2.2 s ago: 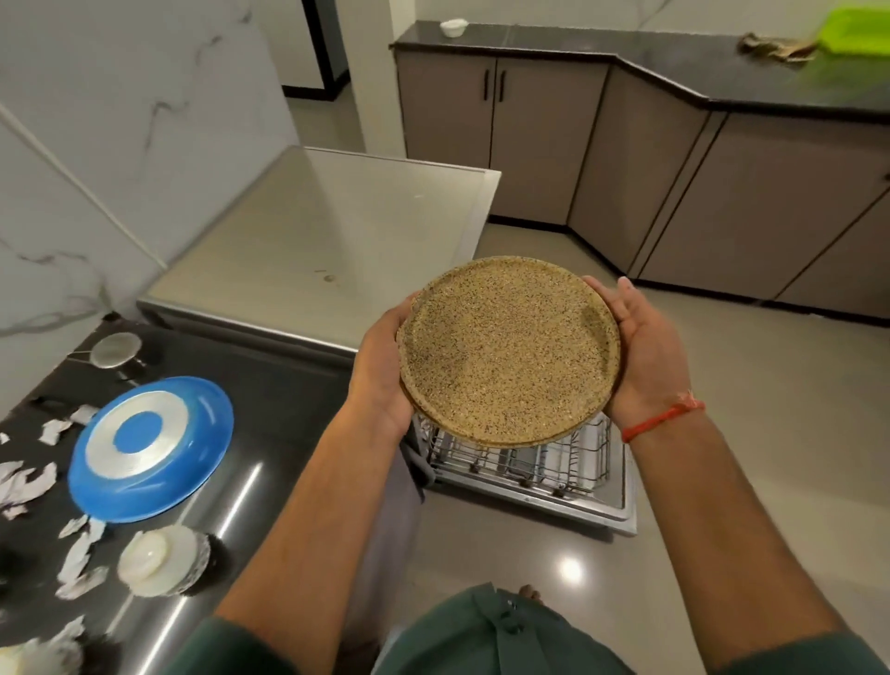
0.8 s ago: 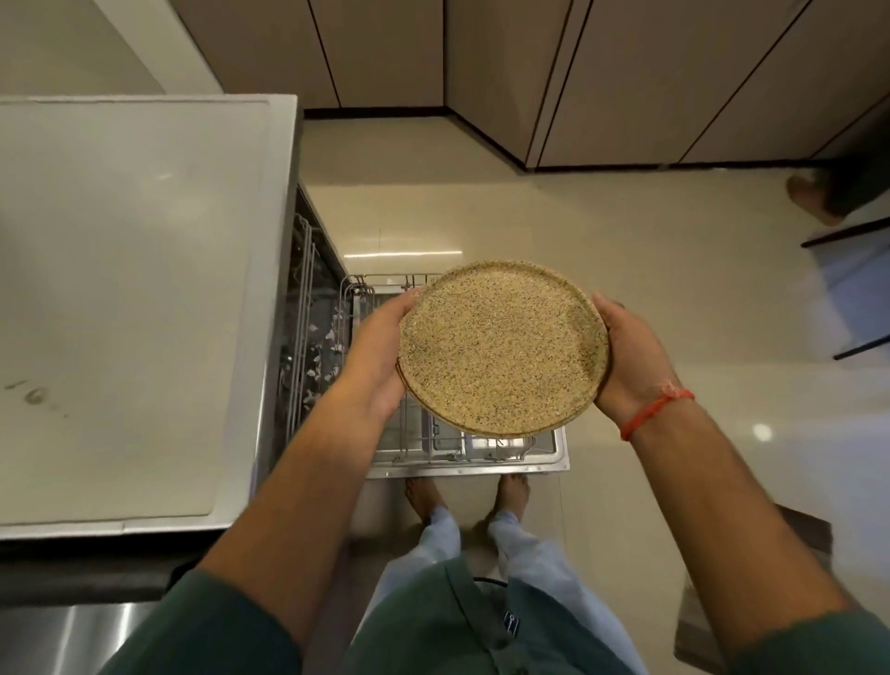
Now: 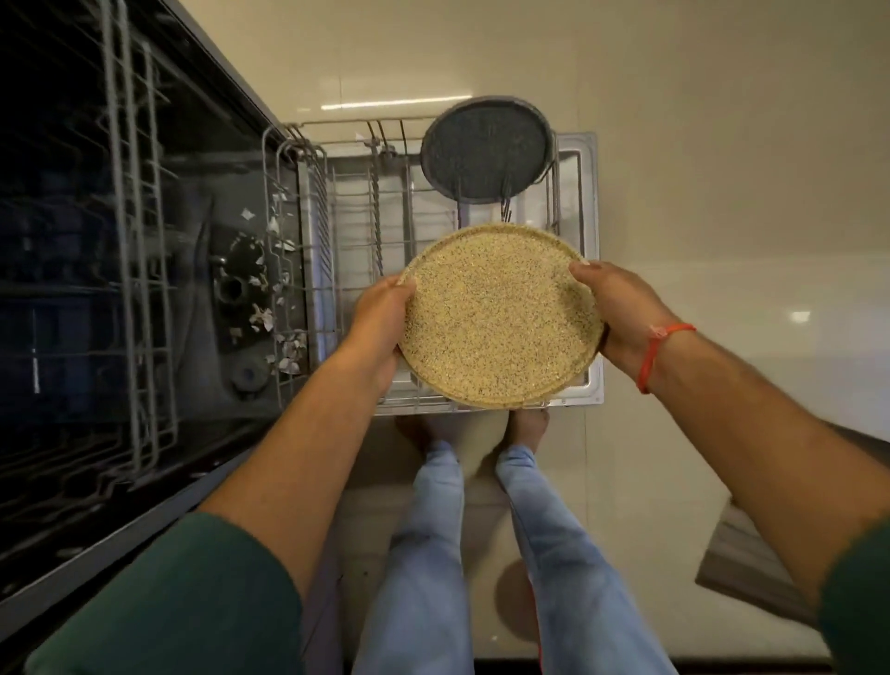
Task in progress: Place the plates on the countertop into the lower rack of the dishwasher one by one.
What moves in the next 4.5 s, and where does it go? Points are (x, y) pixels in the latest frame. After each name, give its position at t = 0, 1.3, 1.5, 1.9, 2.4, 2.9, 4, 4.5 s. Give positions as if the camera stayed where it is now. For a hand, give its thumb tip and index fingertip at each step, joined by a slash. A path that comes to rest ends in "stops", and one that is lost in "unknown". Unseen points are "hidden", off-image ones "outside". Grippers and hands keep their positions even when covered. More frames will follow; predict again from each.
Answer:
tan speckled plate: (501, 316) (486, 154) (486, 166) (488, 179) (485, 169) (518, 174) stops
left hand: (410, 289)/(425, 281) (419, 168)/(434, 168) (427, 177)/(435, 179) (439, 177)/(436, 177) (449, 187)/(435, 162) (443, 205)/(406, 175) unknown
right hand: (573, 267)/(556, 266) (551, 148)/(549, 144) (541, 158)/(546, 154) (536, 180)/(547, 165) (524, 191)/(544, 156) (489, 202)/(526, 151) unknown

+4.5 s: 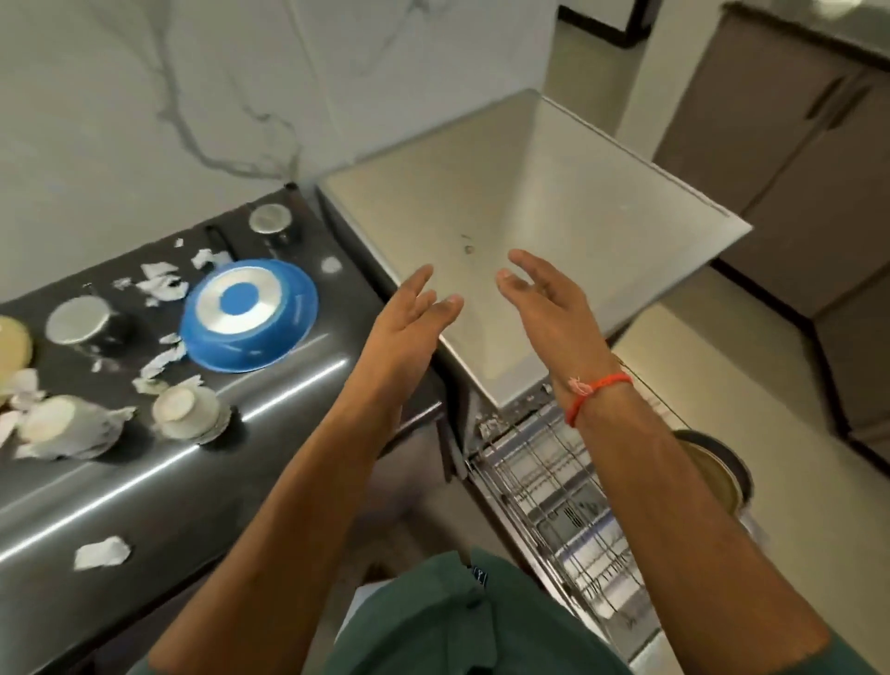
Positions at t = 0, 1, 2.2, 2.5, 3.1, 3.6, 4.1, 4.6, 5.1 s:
tan speckled plate: (8, 351) (8, 351) (3, 380) (15, 376) outside outside (34, 316) (264, 292) (433, 319)
left hand: (463, 292)/(437, 262) outside outside outside outside outside outside outside (265, 232)/(282, 238)
right hand: (497, 270)/(502, 246) outside outside outside outside outside outside (215, 198)/(203, 210) (480, 249)/(464, 251)

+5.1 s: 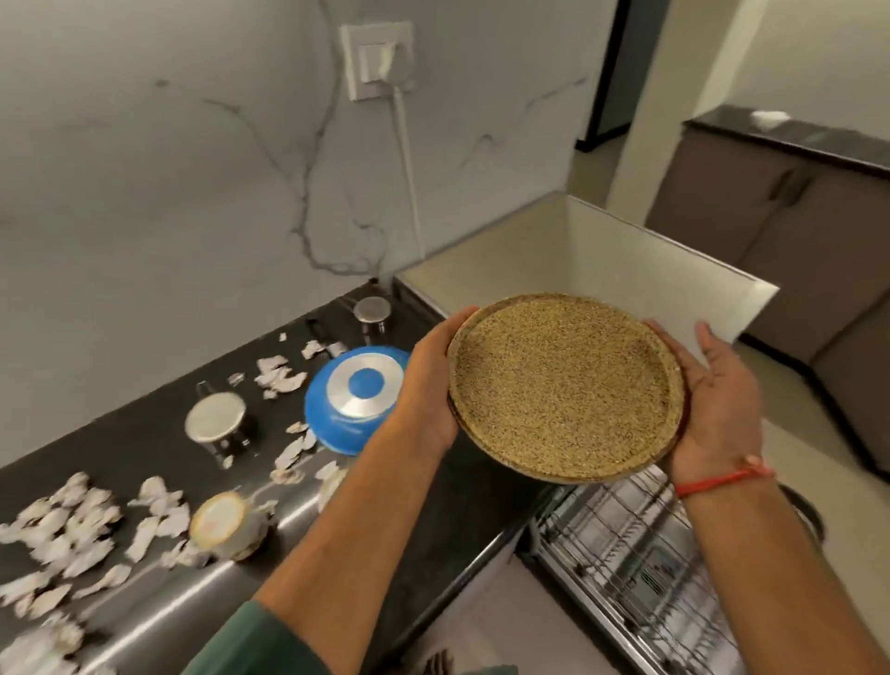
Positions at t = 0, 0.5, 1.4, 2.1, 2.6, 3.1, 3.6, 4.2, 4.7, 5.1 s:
tan speckled plate: (566, 387) (729, 437) outside outside (836, 567) (809, 532) (796, 525) (780, 537) (795, 526) (823, 523)
left hand: (473, 321)/(500, 324) (624, 353)/(646, 349) (844, 414)/(871, 414) (837, 442)/(845, 449) (763, 526)/(771, 532) (741, 508)/(752, 509) (739, 500)/(743, 503) (730, 514)/(729, 517) (749, 520)/(745, 499) (788, 526)/(772, 497)
right hand: (695, 323)/(649, 325) outside/(842, 419) outside outside (873, 612)/(864, 602) (842, 580)/(830, 573) (833, 571)/(821, 566) (809, 570)/(811, 567) (810, 557)/(833, 550) (819, 543)/(846, 545)

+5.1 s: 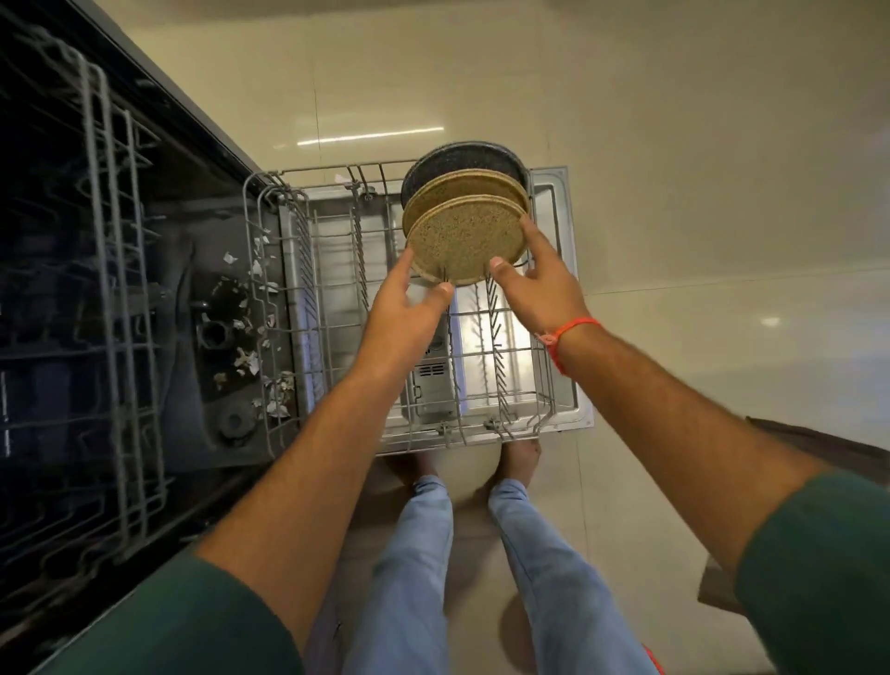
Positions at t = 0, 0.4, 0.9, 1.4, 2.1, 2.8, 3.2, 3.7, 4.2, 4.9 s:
left hand: (447, 282)/(410, 238) (404, 345)/(338, 271) unknown
right hand: (495, 258)/(524, 214) (479, 291)/(519, 223) unknown

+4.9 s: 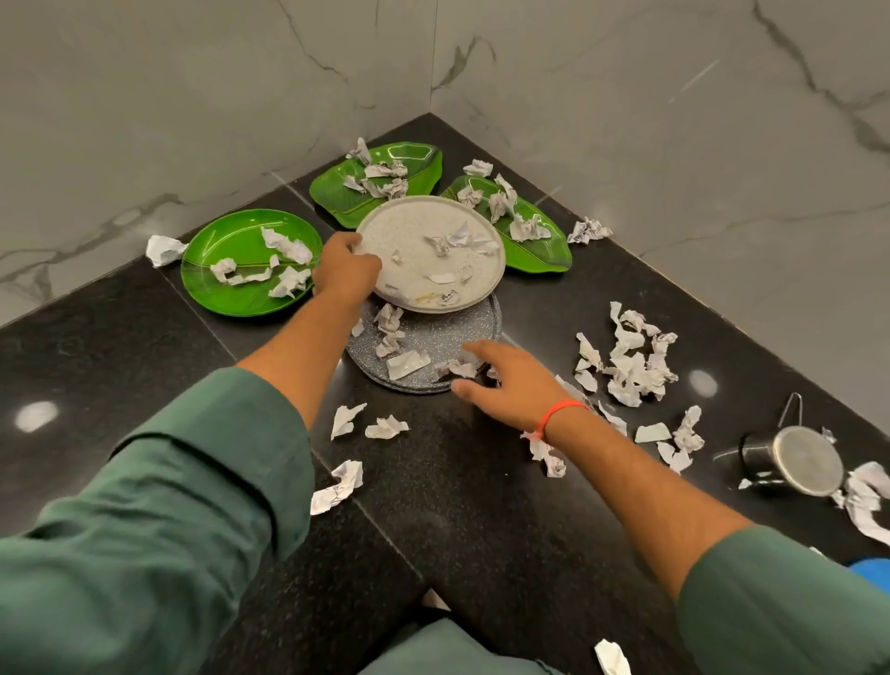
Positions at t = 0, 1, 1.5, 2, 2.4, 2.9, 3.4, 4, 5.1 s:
off-white speckled plate: (428, 253) (462, 223) (672, 417) outside outside outside hidden hidden outside
left hand: (376, 263)/(359, 244) (418, 234)/(421, 230) (594, 372)/(591, 369) outside outside outside unknown
right hand: (452, 383)/(463, 344) (576, 305)/(585, 299) outside/(804, 403) outside outside unknown

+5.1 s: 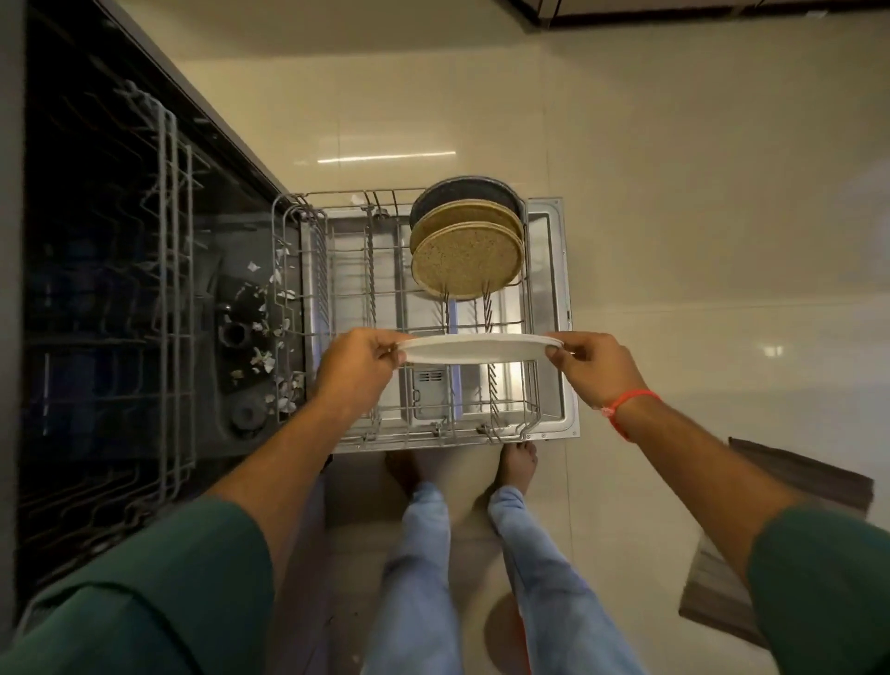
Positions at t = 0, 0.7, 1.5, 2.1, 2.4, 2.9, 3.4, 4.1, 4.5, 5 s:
off-white speckled plate: (478, 348) (475, 283) (474, 298) (470, 281) (470, 281) (470, 281) (470, 281) (470, 281) hidden hidden
left hand: (400, 351)/(413, 336) (413, 283)/(417, 274) (428, 293)/(429, 280) (454, 306)/(425, 266) (449, 321)/(410, 274) (381, 421)/(277, 295) unknown
right hand: (551, 347)/(539, 334) (530, 273)/(525, 268) (516, 285)/(522, 271) (481, 292)/(501, 254) (471, 291)/(500, 248) (516, 226)/(551, 137) unknown

